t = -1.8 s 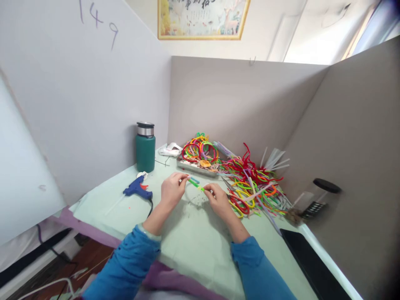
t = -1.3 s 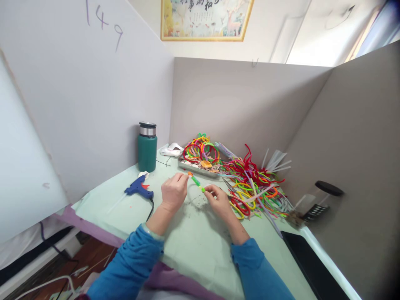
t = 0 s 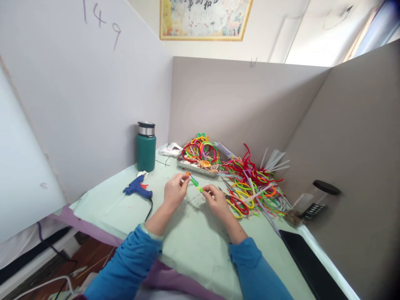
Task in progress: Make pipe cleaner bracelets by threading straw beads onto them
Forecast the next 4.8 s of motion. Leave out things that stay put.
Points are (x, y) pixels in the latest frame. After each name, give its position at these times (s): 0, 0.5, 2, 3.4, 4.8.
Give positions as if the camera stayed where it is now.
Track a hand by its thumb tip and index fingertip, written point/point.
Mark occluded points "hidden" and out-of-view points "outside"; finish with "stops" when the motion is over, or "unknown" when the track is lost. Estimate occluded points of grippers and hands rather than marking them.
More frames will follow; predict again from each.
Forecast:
multicolored pipe cleaner band: (194, 181) (195, 180) (195, 179) (196, 195) (200, 193)
left hand: (189, 178)/(189, 179) (191, 178)/(188, 172) (192, 175)/(194, 182) (190, 181)/(188, 188) (186, 190)/(190, 191)
right hand: (204, 192)/(203, 194) (205, 191)/(204, 192) (204, 191)/(201, 192) (213, 194)/(208, 192) (213, 192)/(207, 191)

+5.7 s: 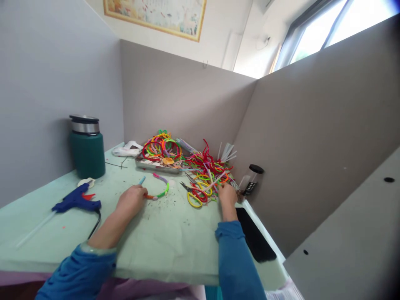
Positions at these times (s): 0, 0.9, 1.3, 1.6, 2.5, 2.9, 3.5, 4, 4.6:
green pipe cleaner: hidden hidden hidden hidden hidden hidden (188, 184) (185, 179) (181, 176)
left hand: (143, 195)/(147, 198) (142, 189)/(147, 189) (144, 189)/(148, 189) (145, 189)/(149, 190) (166, 189)/(170, 188) (192, 186)/(188, 188) unknown

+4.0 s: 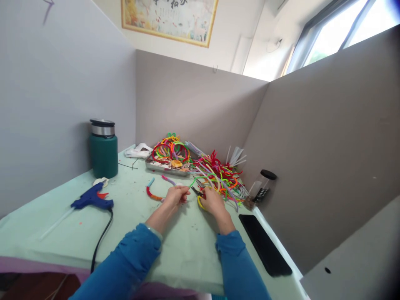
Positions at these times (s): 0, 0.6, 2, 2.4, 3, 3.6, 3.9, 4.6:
green pipe cleaner: (193, 182) (189, 179) hidden hidden (196, 172) (189, 197) (191, 194) (187, 196)
left hand: (192, 187)/(188, 189) (189, 184)/(186, 187) (199, 206)/(202, 209) (197, 218)/(204, 217) (185, 198)/(188, 197) (195, 201)/(193, 208) (191, 194)/(190, 199) (184, 193)/(186, 192)
right hand: (203, 197)/(202, 193) (200, 202)/(200, 193) (194, 165)/(194, 166) (194, 158)/(193, 160) (202, 173)/(201, 173) (193, 192)/(191, 191) (192, 195)/(190, 195) (189, 194)/(190, 200)

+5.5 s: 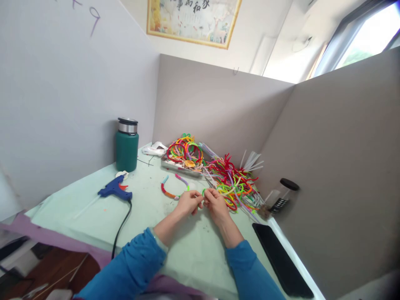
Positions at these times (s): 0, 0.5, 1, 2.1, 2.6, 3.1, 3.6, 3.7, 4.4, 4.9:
green pipe cleaner: (203, 193) (205, 203) (207, 196) (205, 192) (207, 191) (206, 190) (208, 191) (207, 190) (206, 191) (202, 192)
left hand: (206, 196)/(202, 200) (203, 193)/(202, 192) (203, 189)/(199, 191) (203, 189)/(198, 195) (206, 194)/(201, 199) (206, 194)/(201, 200) (208, 199)/(203, 202) (208, 198)/(203, 199) (205, 196)/(202, 198) (200, 200)/(200, 203)

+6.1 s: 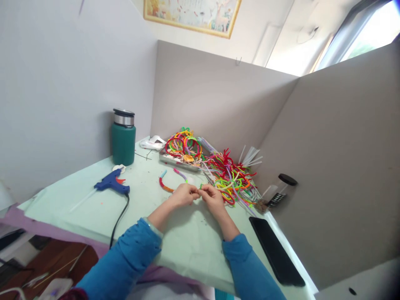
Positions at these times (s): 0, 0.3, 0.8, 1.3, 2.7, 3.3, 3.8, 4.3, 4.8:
left hand: (200, 195)/(198, 199) (204, 193)/(200, 191) (202, 184)/(197, 187) (199, 191)/(199, 192) (205, 190)/(200, 191) (202, 191)/(197, 194) (203, 188)/(198, 190) (203, 188)/(196, 193) (203, 196)/(197, 199)

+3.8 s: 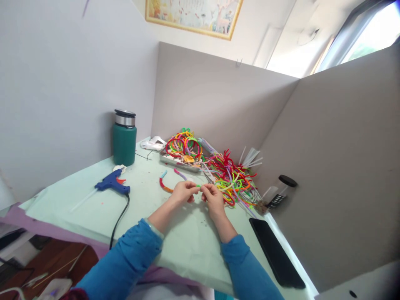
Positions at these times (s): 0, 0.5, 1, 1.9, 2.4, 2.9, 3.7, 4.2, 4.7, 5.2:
green pipe cleaner: (199, 187) (199, 189) (199, 194) (197, 189) (171, 174) (92, 161) (112, 174) (115, 173) stops
blue hot glue gun: (112, 182) (112, 182) (112, 182) (112, 182) (112, 182) (107, 181) (142, 171) (133, 174) stops
left hand: (203, 189)/(198, 190) (203, 189)/(195, 194) (203, 196)/(196, 200) (201, 189)/(196, 189) (173, 175)/(169, 176) (94, 162)/(91, 165) (114, 172)/(110, 176) (119, 171)/(115, 176) stops
right hand: (202, 186)/(202, 188) (201, 188)/(202, 191) (200, 194)/(202, 194) (198, 189)/(199, 193) (185, 192)/(184, 194) (110, 193)/(119, 185) (145, 172)/(143, 179) (138, 178)/(134, 183) (134, 179)/(132, 183) (133, 181)/(132, 183)

